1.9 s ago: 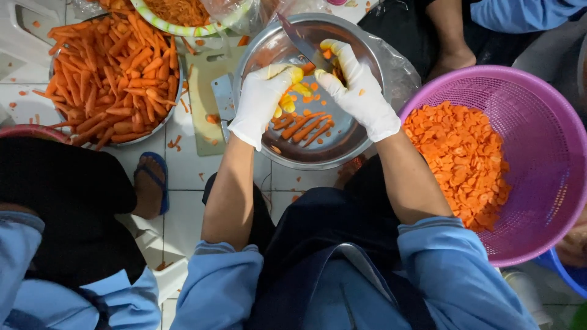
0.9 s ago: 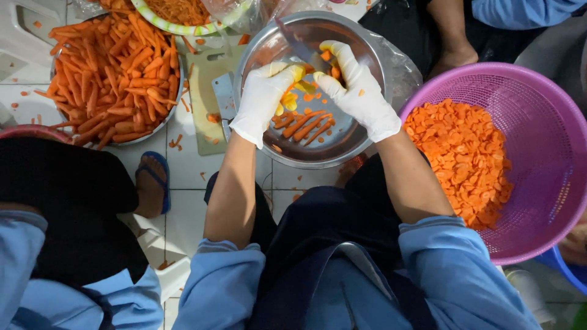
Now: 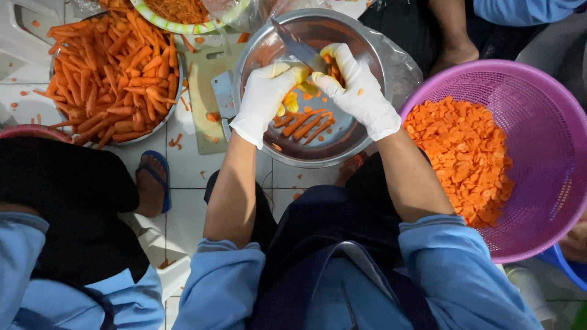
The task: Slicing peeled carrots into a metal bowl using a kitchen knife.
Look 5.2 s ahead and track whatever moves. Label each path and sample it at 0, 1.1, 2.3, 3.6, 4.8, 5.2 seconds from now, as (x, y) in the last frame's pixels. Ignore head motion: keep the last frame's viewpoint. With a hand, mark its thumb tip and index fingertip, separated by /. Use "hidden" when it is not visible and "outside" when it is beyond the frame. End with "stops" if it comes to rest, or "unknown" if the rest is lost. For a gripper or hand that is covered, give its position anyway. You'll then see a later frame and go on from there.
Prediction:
peeled carrot: (300, 73) (297, 77) (294, 79) (300, 91) (297, 81) (301, 85)
left hand: (298, 72)/(305, 72) (296, 71)/(300, 76) (291, 76)/(298, 76) (297, 75)/(306, 72) (291, 64)/(296, 62) (297, 70)/(301, 63)
right hand: (318, 82)/(325, 56) (316, 86)/(323, 57) (309, 89)/(317, 56) (314, 81)/(321, 64) (309, 92)/(318, 51) (316, 81)/(322, 63)

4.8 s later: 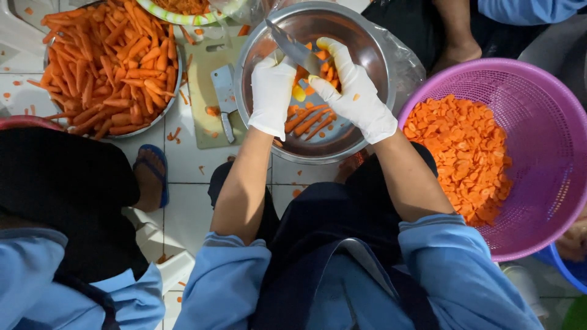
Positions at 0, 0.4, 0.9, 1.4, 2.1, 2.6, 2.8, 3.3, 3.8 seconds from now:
kitchen knife with pale handle: (308, 60) (315, 50) (309, 60) (308, 65) (304, 62) (301, 67) (304, 60) (302, 60) (319, 45)
left hand: (294, 56)/(299, 54) (299, 62)/(304, 55) (293, 66)/(299, 63) (296, 62)/(302, 57) (296, 56)/(300, 59) (295, 59)/(300, 58) (296, 58)/(303, 59) (280, 50)/(288, 49) (292, 53)/(291, 47)
right hand: (313, 86)/(322, 42) (319, 75)/(326, 55) (313, 82)/(321, 56) (313, 87)/(320, 56) (310, 85)/(315, 55) (306, 90)/(312, 52) (306, 83)/(313, 54) (308, 84)/(316, 47) (315, 66)/(321, 56)

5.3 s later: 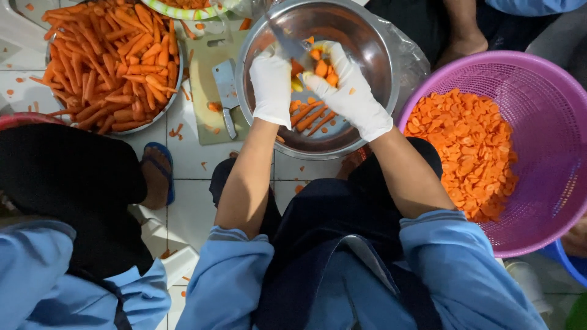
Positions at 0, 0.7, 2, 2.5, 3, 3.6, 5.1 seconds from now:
kitchen knife with pale handle: (301, 55) (299, 65) (299, 65) (299, 59) (306, 49) stops
peeled carrot: (296, 67) (296, 67) (296, 66) (299, 64) (304, 67) stops
left hand: (284, 53)/(289, 54) (289, 49)/(294, 46) (298, 62)/(294, 63) (291, 53)/(297, 48) (296, 52)/(305, 53) (302, 56)/(307, 48) (293, 61)/(300, 54)
right hand: (305, 82)/(314, 47) (304, 90)/(313, 47) (305, 91)/(312, 48) (308, 89)/(313, 51) (311, 77)/(313, 59) (313, 71)/(314, 54) (309, 75)/(314, 59)

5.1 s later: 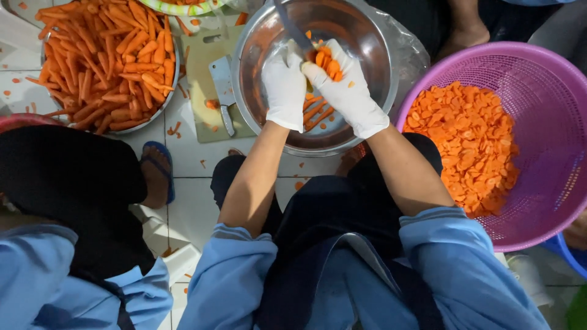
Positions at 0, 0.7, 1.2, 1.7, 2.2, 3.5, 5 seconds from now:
kitchen knife with pale handle: (305, 45) (295, 64) (303, 54) (306, 48) (295, 63) (305, 51) (296, 58)
left hand: (291, 58)/(297, 50) (283, 52)/(287, 55) (287, 49)/(293, 50) (292, 57)/(301, 49) (288, 49)/(297, 50) (290, 57)/(298, 46) (293, 54)/(302, 47)
right hand: (307, 72)/(312, 55) (301, 90)/(310, 45) (306, 81)/(310, 50) (308, 73)/(312, 47) (303, 92)/(308, 46) (308, 76)/(311, 47) (301, 88)/(307, 51)

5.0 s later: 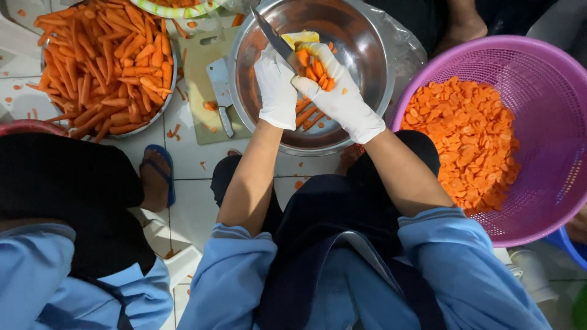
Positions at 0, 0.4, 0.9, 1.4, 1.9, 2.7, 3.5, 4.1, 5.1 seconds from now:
kitchen knife with pale handle: (291, 57) (295, 49) (291, 64) (296, 51) (289, 65) (307, 54) (309, 47) (298, 52) (305, 73)
peeled carrot: (299, 58) (301, 58) (297, 54) (302, 59) (299, 55) (303, 55) (281, 41) (286, 66) (273, 72)
left hand: (288, 53)/(297, 44) (289, 56)/(300, 44) (283, 42)/(289, 49) (296, 58)/(302, 51) (285, 50)/(290, 53) (293, 52)/(300, 47) (260, 32)/(277, 26) (277, 29)/(289, 37) (267, 35)/(274, 39)
right hand: (297, 87)/(302, 49) (302, 80)/(304, 45) (298, 91)/(303, 44) (301, 81)/(303, 49) (296, 92)/(301, 44) (305, 64)/(302, 43) (315, 57)/(318, 30) (302, 62)/(314, 28) (319, 41)/(336, 4)

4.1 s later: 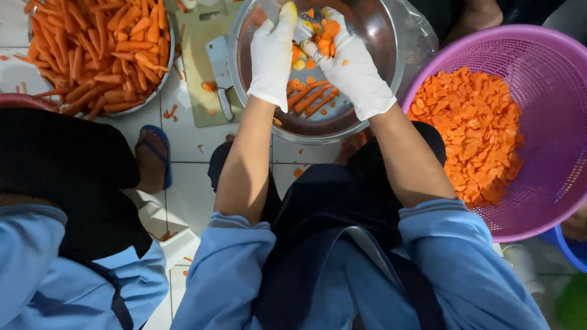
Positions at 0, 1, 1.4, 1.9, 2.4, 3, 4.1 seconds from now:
kitchen knife with pale handle: (306, 37) (313, 59) (297, 34) (275, 30) (288, 35) (268, 34) (286, 29)
peeled carrot: (293, 51) (279, 57) (268, 36) (252, 37) (265, 39) (248, 38) (264, 33)
left hand: (285, 12)/(297, 21) (275, 17)/(282, 23) outside/(259, 7) outside/(241, 1) outside/(263, 8) outside/(249, 9) outside
right hand: (310, 48)/(324, 12) (328, 27)/outside (302, 60)/(304, 14) (302, 22)/(304, 7) (332, 1)/outside outside outside

